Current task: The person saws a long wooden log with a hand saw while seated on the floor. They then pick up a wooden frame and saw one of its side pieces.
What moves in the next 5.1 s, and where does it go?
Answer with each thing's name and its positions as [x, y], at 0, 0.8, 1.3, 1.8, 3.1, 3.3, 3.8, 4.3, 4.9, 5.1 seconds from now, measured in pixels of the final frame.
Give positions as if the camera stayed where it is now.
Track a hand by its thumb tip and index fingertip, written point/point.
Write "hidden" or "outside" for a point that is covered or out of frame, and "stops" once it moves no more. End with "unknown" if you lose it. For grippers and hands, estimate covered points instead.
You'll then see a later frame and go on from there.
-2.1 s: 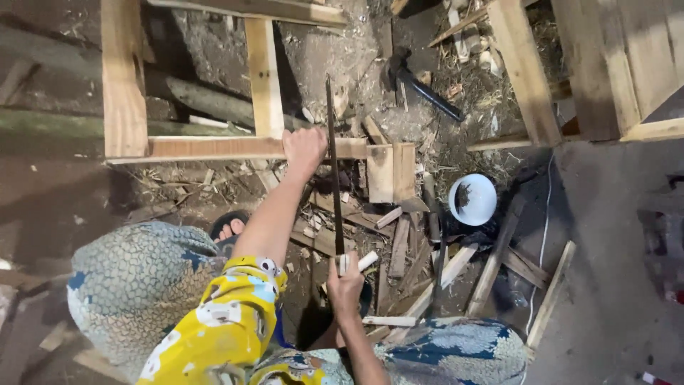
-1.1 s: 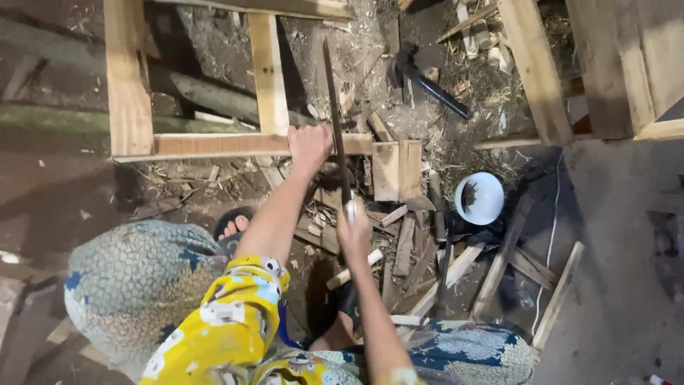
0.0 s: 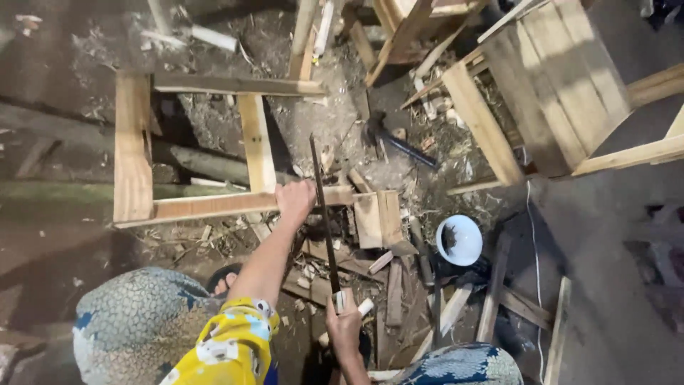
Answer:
hand saw with white handle: [325, 222] [333, 223] [334, 230] [336, 231] [330, 230] [330, 229] [331, 236] [333, 237] [333, 232] [327, 229]
left hand: [309, 184]/[305, 194] [300, 204]/[310, 180] [302, 217]/[304, 186] [300, 215]/[305, 185] [304, 215]/[303, 187] [305, 213]/[302, 188] [317, 196]/[308, 182] [308, 194]/[300, 194] stops
right hand: [330, 299]/[334, 296] [335, 296]/[343, 285] [337, 303]/[342, 297] [338, 305]/[343, 298] [328, 300]/[341, 284] [330, 301]/[343, 280] [331, 307]/[347, 282] [336, 315]/[346, 288] [327, 310]/[339, 285] [325, 305]/[335, 281]

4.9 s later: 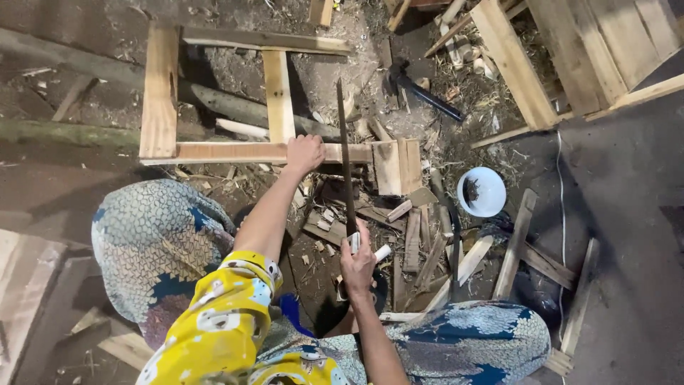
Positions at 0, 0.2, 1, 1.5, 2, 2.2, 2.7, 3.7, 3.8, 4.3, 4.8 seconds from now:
hand saw with white handle: [346, 167] [341, 165] [333, 134] [333, 136] [382, 136] [400, 153] [385, 155] [352, 141] [342, 140] [337, 142] [337, 143]
wooden frame with crosspieces: [278, 99] [276, 99] [273, 94] [278, 91] [277, 96] [276, 100] [277, 95] [284, 82] [280, 82] stops
left hand: [322, 147]/[316, 145] [323, 144]/[315, 145] [317, 133]/[313, 145] [317, 138]/[311, 149] [325, 183]/[323, 147] [316, 180]/[325, 144] [315, 163]/[327, 134] [336, 124]/[324, 131] [327, 128]/[318, 133] [323, 124]/[318, 135] [323, 123]/[320, 133]
right hand: [340, 242]/[352, 219] [339, 238]/[349, 215] [331, 207]/[337, 204] [331, 201]/[336, 206] [354, 209]/[359, 215] [372, 215]/[374, 220] [362, 222]/[367, 225] [339, 215]/[345, 217] [334, 214]/[341, 215] [328, 214]/[332, 211] [330, 213]/[333, 211]

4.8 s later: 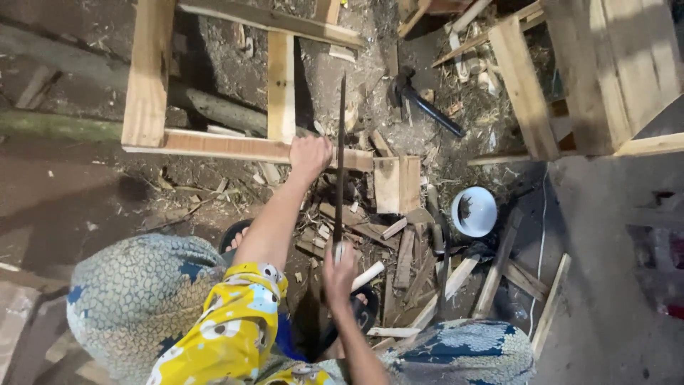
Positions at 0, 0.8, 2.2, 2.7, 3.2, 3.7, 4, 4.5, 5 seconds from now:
hand saw with white handle: [340, 169] [341, 165] [342, 169] [339, 132] [339, 131] [339, 162] [338, 126] [340, 161] [338, 189]
right hand: [326, 244]/[329, 243] [329, 241]/[337, 237] [335, 247]/[341, 245] [329, 217]/[335, 217] [325, 217]/[331, 218] [325, 242]/[329, 245] [324, 215]/[330, 220] [323, 240]/[327, 245] [330, 262]/[336, 260]

